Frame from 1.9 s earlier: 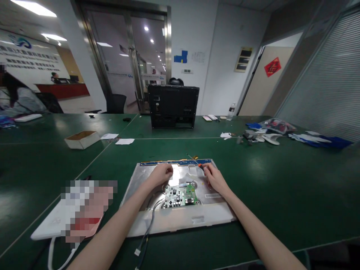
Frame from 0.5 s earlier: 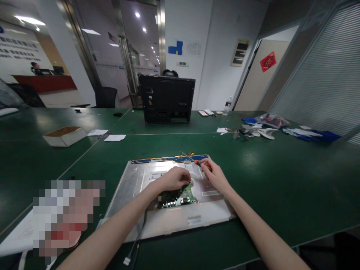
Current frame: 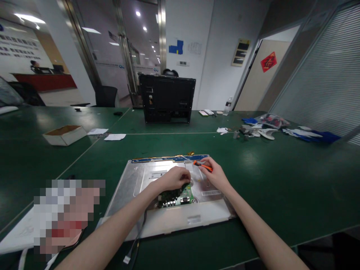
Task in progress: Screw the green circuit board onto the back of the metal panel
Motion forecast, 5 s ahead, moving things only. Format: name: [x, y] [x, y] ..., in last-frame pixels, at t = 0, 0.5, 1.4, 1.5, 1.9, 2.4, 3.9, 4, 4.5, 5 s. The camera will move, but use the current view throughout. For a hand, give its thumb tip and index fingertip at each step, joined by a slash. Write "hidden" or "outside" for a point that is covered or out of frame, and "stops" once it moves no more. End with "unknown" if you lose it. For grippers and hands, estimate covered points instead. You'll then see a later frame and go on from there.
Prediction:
orange-handled screwdriver: [196, 163] [201, 149] [197, 166] [197, 165] [197, 164] [195, 165] stops
right hand: [200, 167]/[201, 163] [207, 146]/[207, 145] [195, 164]/[199, 151] [195, 165]/[199, 151] [195, 166]/[198, 153] [193, 168]/[195, 154] [191, 171]/[193, 153] stops

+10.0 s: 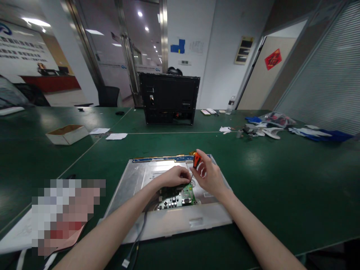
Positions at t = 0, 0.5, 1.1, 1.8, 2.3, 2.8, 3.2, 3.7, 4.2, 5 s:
right hand: [194, 170]/[198, 150] [194, 170]/[198, 150] [195, 171]/[198, 150] [195, 170]/[197, 150] [193, 170]/[196, 152] [194, 170]/[197, 151] [193, 171]/[195, 153] [192, 170]/[195, 154] [197, 169]/[196, 154] [189, 163]/[188, 159]

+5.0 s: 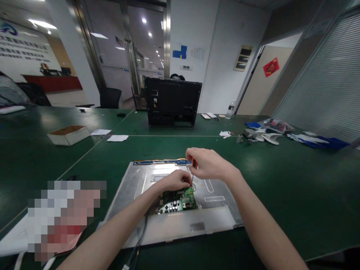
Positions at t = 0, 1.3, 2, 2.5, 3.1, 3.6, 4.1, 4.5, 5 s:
right hand: [192, 167]/[191, 163] [196, 169]/[192, 162] [194, 168]/[190, 164] [194, 174]/[191, 169] [193, 169]/[192, 163] [192, 166]/[194, 159] [194, 166]/[193, 160] [194, 170]/[192, 163] [196, 169]/[194, 166]

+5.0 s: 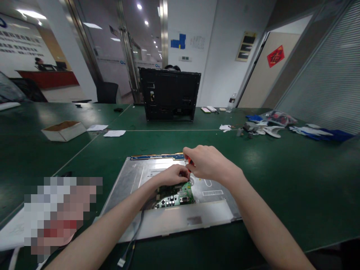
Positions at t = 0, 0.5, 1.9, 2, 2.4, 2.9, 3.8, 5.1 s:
right hand: [191, 163]/[190, 160] [185, 158]/[189, 160] [182, 162]/[189, 157] [182, 160]/[190, 158] [188, 164]/[188, 158] [185, 160]/[190, 161] [189, 165]/[186, 160] [184, 165]/[184, 160]

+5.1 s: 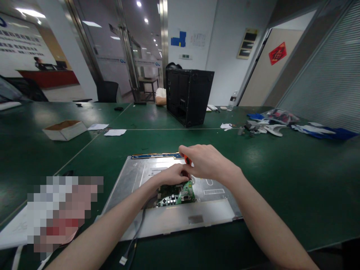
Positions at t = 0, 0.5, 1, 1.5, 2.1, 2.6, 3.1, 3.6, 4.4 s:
right hand: [186, 164]/[185, 159] [191, 161]/[189, 157] [191, 162]/[190, 159] [191, 158]/[193, 159] [188, 158]/[194, 159] [191, 162]/[192, 158] [191, 161]/[190, 157] [187, 155]/[195, 156] [187, 157]/[194, 158]

